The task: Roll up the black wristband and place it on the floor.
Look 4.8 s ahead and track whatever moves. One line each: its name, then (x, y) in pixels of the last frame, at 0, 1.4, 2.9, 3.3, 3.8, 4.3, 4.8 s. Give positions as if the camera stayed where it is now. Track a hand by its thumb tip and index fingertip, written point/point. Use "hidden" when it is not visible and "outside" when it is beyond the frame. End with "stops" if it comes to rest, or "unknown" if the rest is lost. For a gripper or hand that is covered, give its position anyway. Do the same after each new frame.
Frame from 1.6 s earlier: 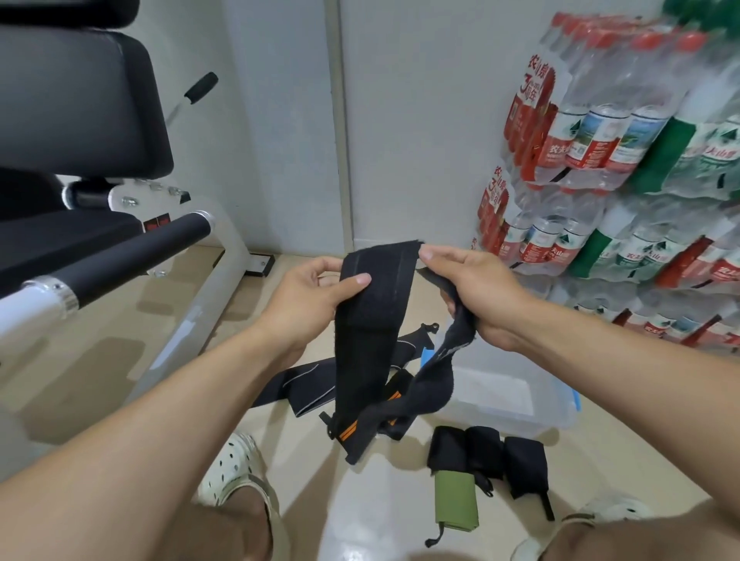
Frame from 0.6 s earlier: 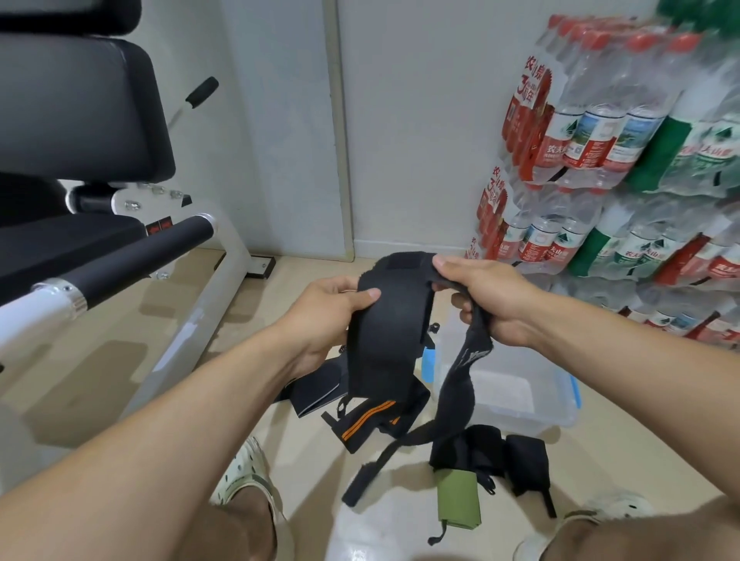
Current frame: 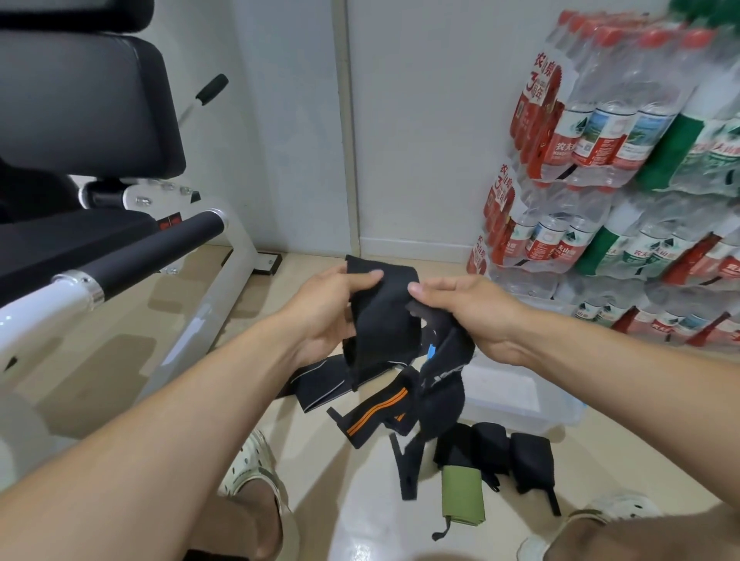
black wristband: (391, 324) (379, 321) (378, 302) (381, 302) (374, 337) (408, 333) (406, 342)
left hand: (381, 279)/(384, 270) (353, 285)/(360, 282) (334, 265)/(279, 239) (343, 271)/(267, 240) (347, 246)/(355, 253) (412, 314)/(372, 253) (398, 259)/(405, 262)
right hand: (408, 288)/(403, 294) (403, 323)/(393, 328) (399, 332)/(404, 335) (408, 315)/(406, 321) (405, 400)/(396, 392) (438, 251)/(416, 265) (407, 326)/(393, 315)

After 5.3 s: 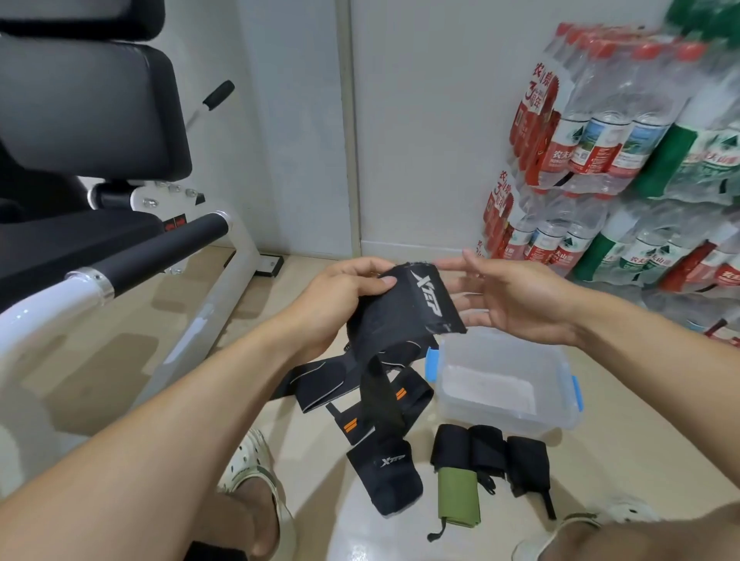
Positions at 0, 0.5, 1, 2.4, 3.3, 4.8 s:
black wristband: (395, 322) (406, 309) (423, 308) (410, 333) stops
left hand: (390, 285)/(406, 281) (426, 293)/(417, 268) (420, 294)/(412, 258) (404, 275)/(408, 255) (402, 279)/(401, 261) (402, 277)/(411, 277)
right hand: (457, 265)/(431, 272) (435, 276)/(419, 266) (427, 275)/(439, 265) (434, 281)/(415, 260) (425, 298)/(417, 262) (422, 302)/(410, 265)

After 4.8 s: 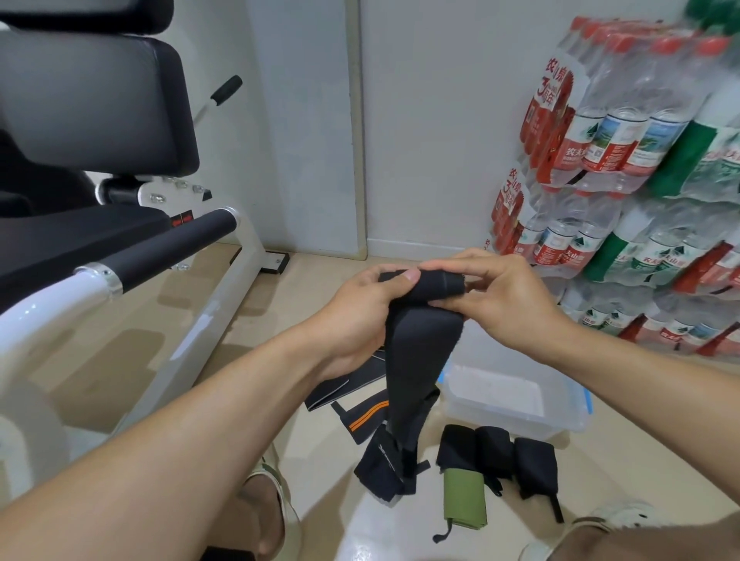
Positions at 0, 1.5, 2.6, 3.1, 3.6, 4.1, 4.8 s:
black wristband: (421, 330) (409, 324) (412, 319) (417, 314) (416, 317) (415, 314) (411, 310)
left hand: (412, 276)/(422, 276) (414, 290)/(408, 252) (414, 282)/(406, 251) (419, 297)/(402, 250) (414, 286)/(411, 268) (417, 313)/(411, 265) (409, 287)/(405, 267)
right hand: (433, 302)/(421, 263) (434, 301)/(426, 253) (433, 276)/(419, 257) (430, 287)/(423, 261) (431, 304)/(431, 267) (423, 305)/(423, 264) (429, 286)/(416, 265)

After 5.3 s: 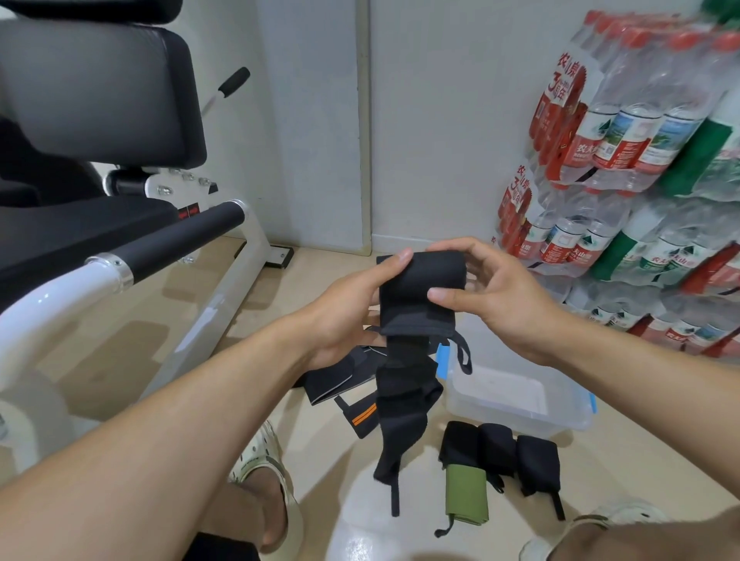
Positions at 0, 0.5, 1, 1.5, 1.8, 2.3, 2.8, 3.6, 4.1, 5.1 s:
black wristband: (416, 312) (407, 311) (412, 306) (409, 308) (408, 310) (412, 325) (419, 313) (392, 297) (398, 298) (414, 300)
left hand: (414, 254)/(432, 279) (410, 282)/(416, 274) (420, 284)/(407, 264) (414, 271)/(425, 284) (407, 270)/(427, 275) (420, 294)/(419, 278) (444, 294)/(417, 261) (395, 280)/(407, 280) (402, 274)/(410, 284) (426, 293)/(420, 276)
right hand: (431, 298)/(429, 256) (433, 298)/(419, 257) (435, 293)/(421, 268) (424, 315)/(422, 268) (425, 317)/(417, 269) (405, 307)/(434, 239) (420, 320)/(414, 258) (413, 287)/(410, 261) (418, 294)/(428, 286) (418, 290)/(437, 255)

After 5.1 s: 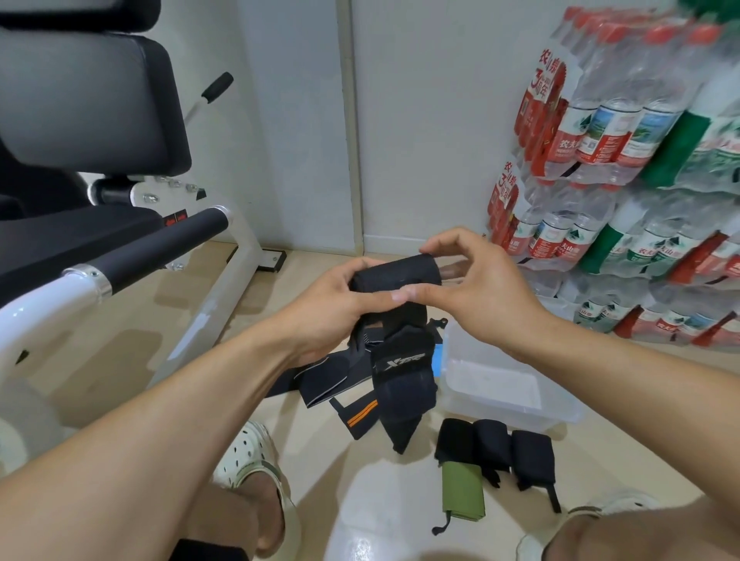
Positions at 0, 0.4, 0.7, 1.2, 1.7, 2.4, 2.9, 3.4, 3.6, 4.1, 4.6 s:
black wristband: (398, 301) (401, 302) (400, 304) (412, 293) (429, 295) (428, 306) (423, 302) (418, 303) (417, 304) (413, 302) (406, 307)
left hand: (408, 293)/(403, 276) (411, 289)/(406, 287) (409, 289)/(400, 297) (409, 292)/(414, 291) (427, 299)/(385, 267) (423, 298)/(421, 278) (407, 263)/(421, 269) (407, 294)/(405, 251) (412, 274)/(382, 238) (412, 273)/(412, 267) (410, 292)/(405, 254)
right hand: (401, 290)/(419, 255) (416, 278)/(428, 253) (414, 288)/(412, 283) (398, 299)/(415, 255) (439, 312)/(428, 250) (435, 317)/(420, 246) (426, 302)/(412, 217) (416, 295)/(413, 246) (407, 305)/(410, 239) (410, 316)/(406, 238) (415, 297)/(412, 253)

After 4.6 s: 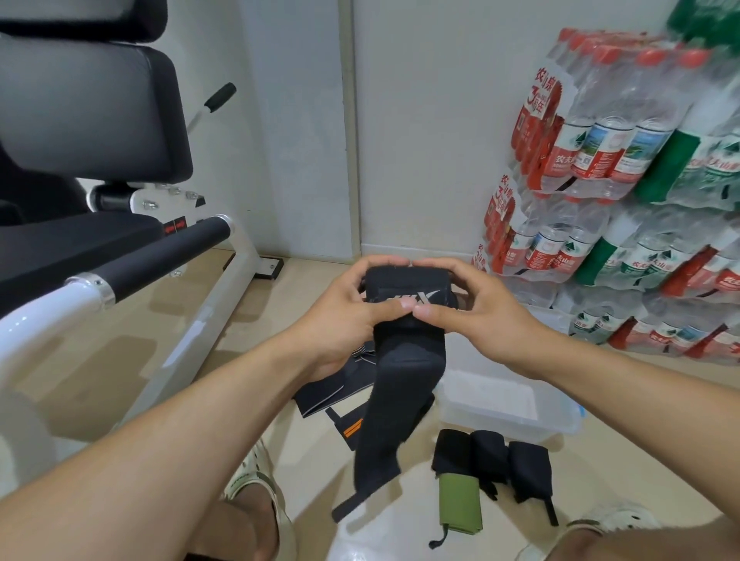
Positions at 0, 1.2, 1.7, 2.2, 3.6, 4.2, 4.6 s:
left hand: (411, 303)/(407, 266) (399, 323)/(405, 278) (401, 292)/(397, 271) (407, 298)/(404, 276) (392, 278)/(421, 289) (396, 318)/(404, 273) (398, 286)/(408, 283)
right hand: (417, 309)/(413, 264) (418, 311)/(419, 265) (419, 306)/(416, 261) (418, 306)/(418, 278) (417, 335)/(421, 289) (412, 293)/(399, 294) (411, 318)/(419, 273)

